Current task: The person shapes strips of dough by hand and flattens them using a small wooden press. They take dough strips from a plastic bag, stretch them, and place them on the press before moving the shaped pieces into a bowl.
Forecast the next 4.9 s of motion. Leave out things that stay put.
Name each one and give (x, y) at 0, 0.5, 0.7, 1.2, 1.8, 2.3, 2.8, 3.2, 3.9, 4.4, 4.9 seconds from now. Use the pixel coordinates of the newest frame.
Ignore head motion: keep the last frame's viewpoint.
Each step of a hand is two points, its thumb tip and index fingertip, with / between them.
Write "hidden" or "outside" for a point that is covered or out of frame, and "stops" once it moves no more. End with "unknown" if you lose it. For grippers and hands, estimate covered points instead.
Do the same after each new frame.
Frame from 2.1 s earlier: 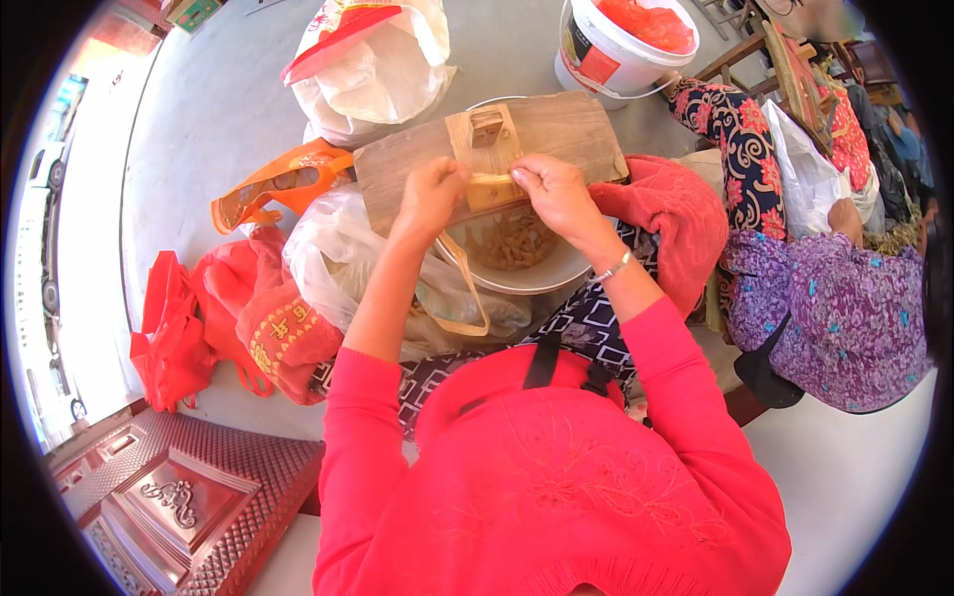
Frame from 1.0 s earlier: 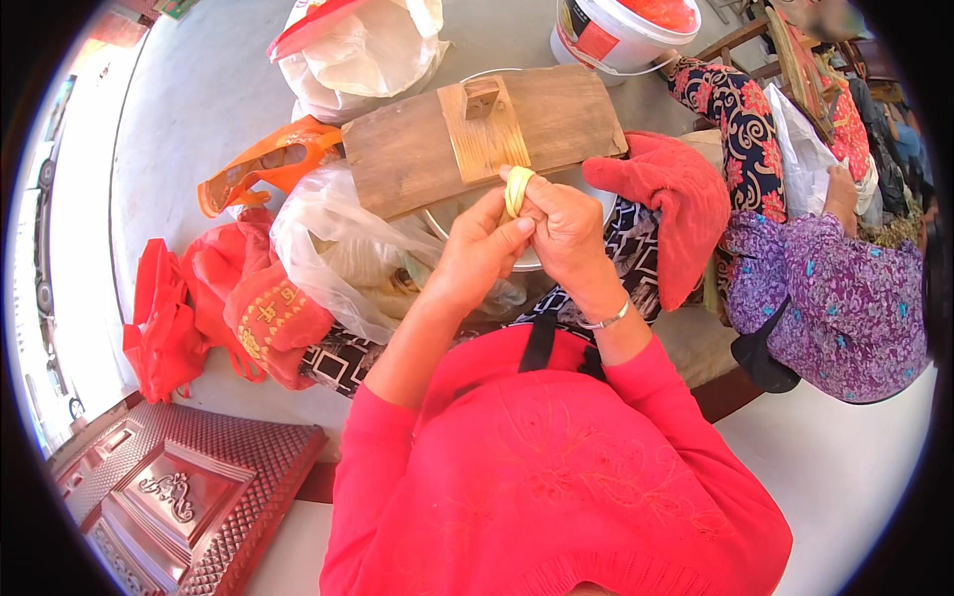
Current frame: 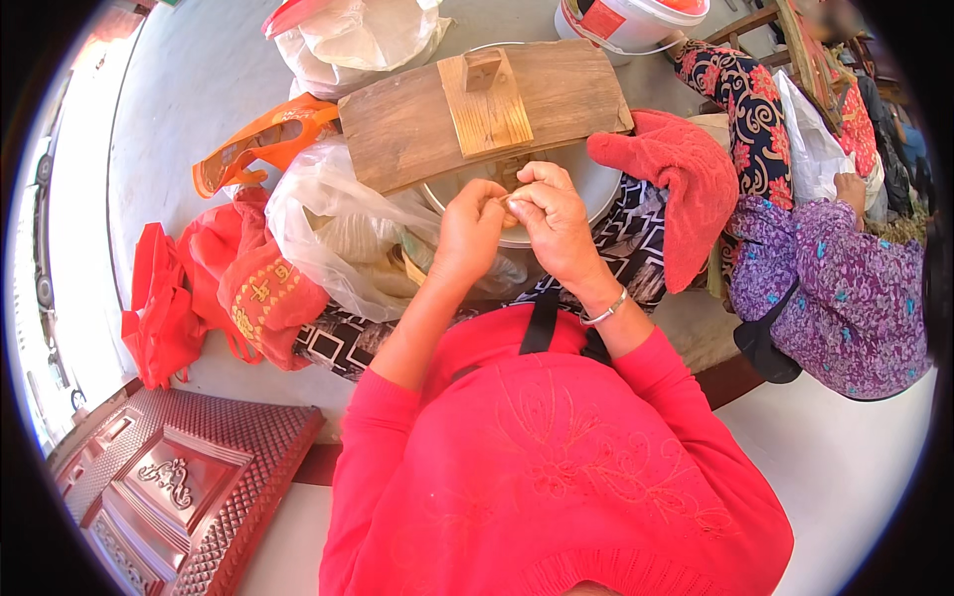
long yellow dough strip: (510, 209) (497, 202) (519, 179) (496, 126) (510, 221) (532, 453) (512, 166) (523, 202) (509, 266) (513, 187) (507, 248)
left hand: (503, 194)/(505, 197) (476, 221)/(478, 210) (496, 200)/(493, 190) (468, 129)/(471, 137) (489, 160)/(489, 183) (472, 392)/(488, 342) (505, 199)/(518, 178) (512, 214)/(515, 183) (491, 241)/(501, 243) (487, 180)/(485, 157) (633, 579)/(529, 581)
right hand: (517, 205)/(516, 199) (530, 170)/(538, 132) (514, 178)/(507, 169) (521, 114)/(514, 113) (489, 156)/(499, 159) (522, 454)/(477, 446) (518, 175)/(537, 181) (516, 199)/(501, 201) (553, 149)/(548, 150) (513, 207)/(505, 201) (676, 551)/(620, 564)

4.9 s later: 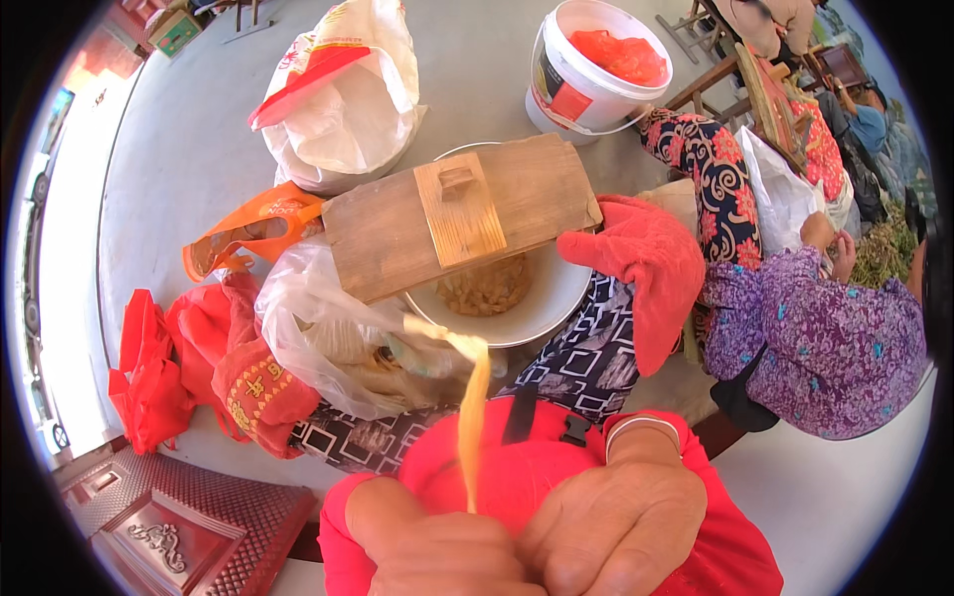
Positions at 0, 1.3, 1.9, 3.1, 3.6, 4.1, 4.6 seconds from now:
long yellow dough strip: (473, 410) (480, 307) (465, 227) (489, 282) (493, 320) (491, 309) (387, 350)
left hand: outside (450, 315)/(449, 329) (429, 217)/(426, 218) (495, 309)/(500, 301) (483, 335)/(483, 312) (486, 314)/(495, 324) (461, 324)/(466, 305)
right hand: outside (514, 306)/(528, 317) (502, 226)/(516, 236) (485, 283)/(479, 264) (487, 316)/(469, 318) (499, 287)/(496, 285) (481, 301)/(477, 290)

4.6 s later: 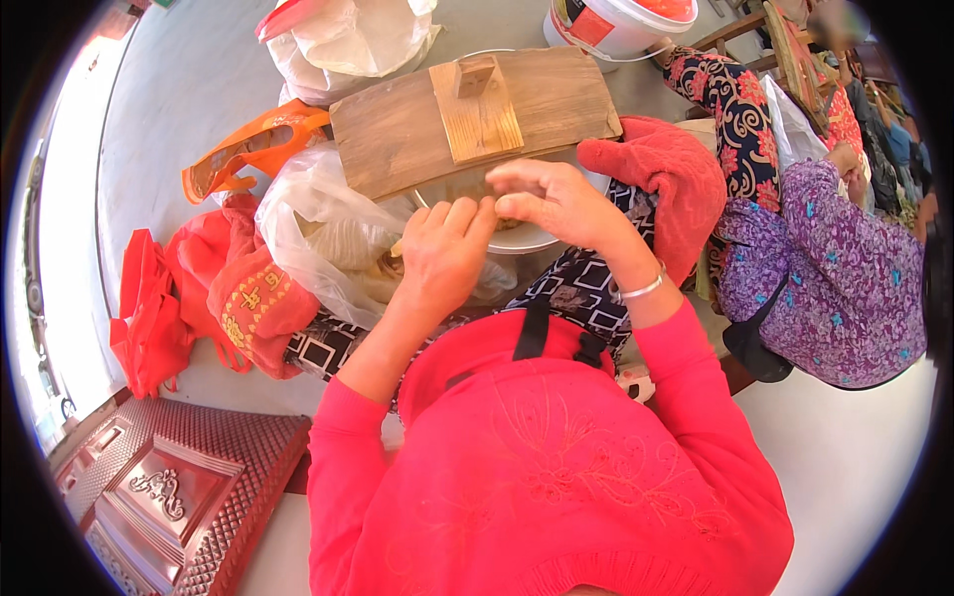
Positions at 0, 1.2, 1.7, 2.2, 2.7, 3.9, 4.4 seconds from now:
long yellow dough strip: (398, 250) (453, 137) (515, 219) (427, 199) (489, 248) (508, 263) (501, 238)
small yellow dough knot: hidden (496, 185) (519, 175) (546, 164) hidden hidden hidden
left hand: (480, 225)/(487, 204) (455, 155)/(458, 151) (523, 232)/(517, 215) (431, 214)/(439, 200) (481, 223)/(489, 225) (489, 274)/(490, 252) (506, 249)/(499, 223)
right hand: (503, 200)/(498, 192) (524, 189)/(508, 179) (534, 215)/(546, 217) (568, 190)/(561, 190) (493, 233)/(498, 217) (496, 257)/(486, 275) (498, 248)/(491, 239)

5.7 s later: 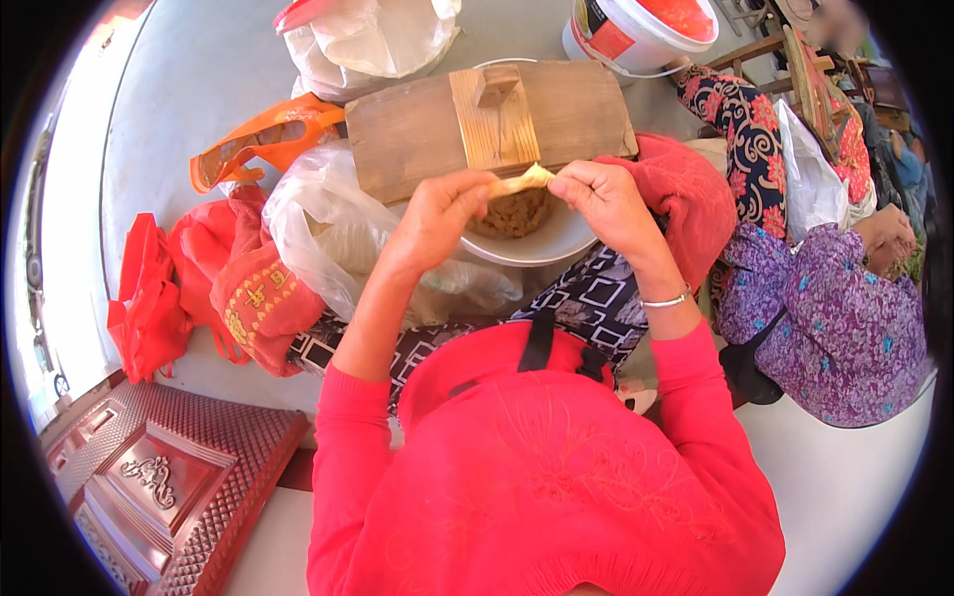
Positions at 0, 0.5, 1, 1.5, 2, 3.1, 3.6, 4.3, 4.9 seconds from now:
long yellow dough strip: (517, 183) (506, 136) (411, 136) (257, 146) hidden hidden hidden hidden hidden
small yellow dough knot: hidden hidden (524, 169) (524, 548) (485, 325) hidden hidden hidden hidden
left hand: (485, 193)/(494, 190) (474, 134)/(479, 133) (398, 148)/(404, 133) (252, 157)/(257, 150) (281, 133)/(278, 127) (407, 277)/(406, 268) (417, 284)/(410, 277) (388, 286)/(397, 288) (400, 277)/(396, 276)
right hand: (553, 187)/(560, 197) (547, 140)/(554, 149) (552, 172)/(544, 178) (562, 539)/(511, 533) (541, 319)/(535, 309) (536, 576)/(511, 574) (622, 574)/outside (492, 342)/(474, 336) (510, 187)/(508, 177)

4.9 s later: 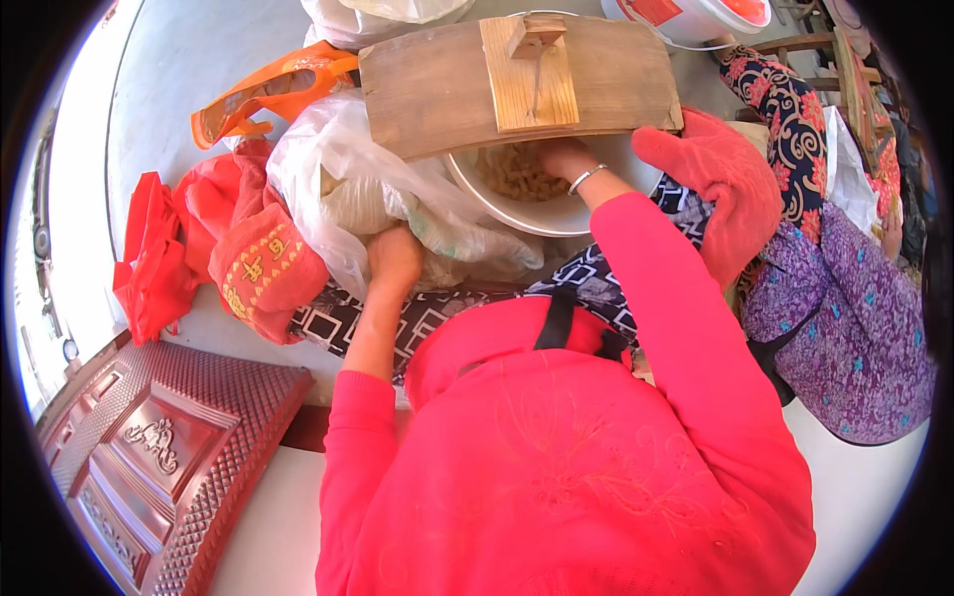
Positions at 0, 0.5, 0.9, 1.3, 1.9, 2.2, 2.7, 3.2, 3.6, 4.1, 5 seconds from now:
long yellow dough strip: hidden hidden hidden hidden (402, 246) (381, 245) (375, 262) (405, 239) (421, 251) (433, 229) (377, 274)
small yellow dough knot: hidden hidden hidden hidden (527, 171) (549, 178) (484, 223) (522, 203) (498, 205) hidden hidden
left hand: (414, 237)/(410, 234) (417, 240)/(413, 230) (400, 245)/(401, 238) (406, 222)/(393, 213) (378, 245)/(380, 224) (367, 269)/(366, 245) (480, 274)/(463, 239) (505, 244)/(497, 247) (490, 230)/(490, 259) (425, 224)/(440, 206) (313, 222)/(326, 181)

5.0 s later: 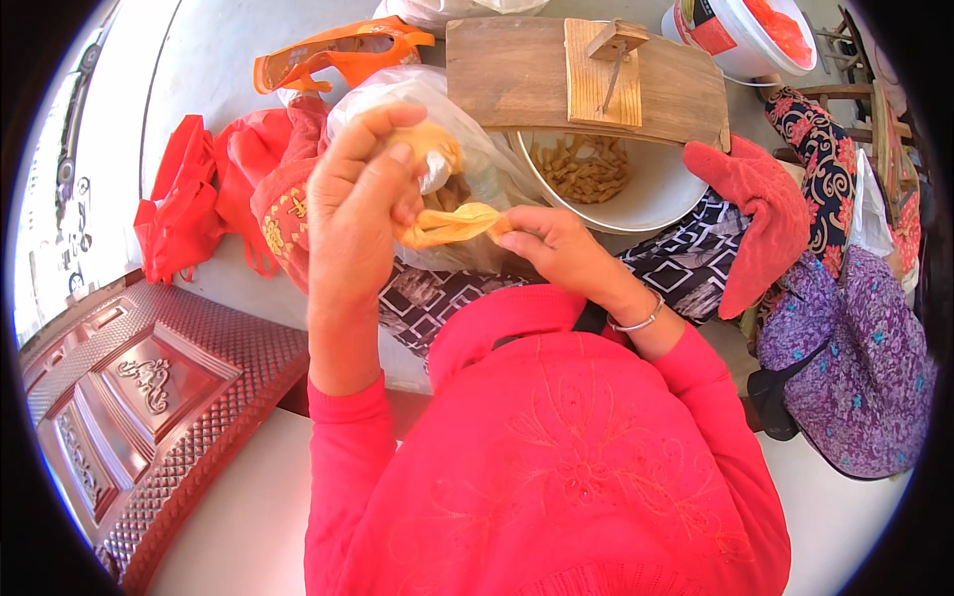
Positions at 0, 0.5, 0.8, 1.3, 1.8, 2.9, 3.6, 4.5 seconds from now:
long yellow dough strip: (440, 223) (764, 71) (491, 138) (463, 199) (477, 189) (591, 234) (647, 162) (626, 180)
left hand: (402, 148)/(421, 116) (531, 278)/(545, 198) (538, 258)/(549, 236) (445, 213)/(459, 216) (456, 206)/(457, 202) (588, 240)/(582, 207) (639, 193)/(647, 186) (629, 183)/(629, 163)
right hand: (503, 240)/(500, 241) (840, 162)/(800, 234) (506, 220)/(485, 184) (584, 265)/(579, 254) (624, 246)/(619, 232) (636, 258)/(639, 259) (639, 158)/(626, 133) (618, 188)/(611, 173)

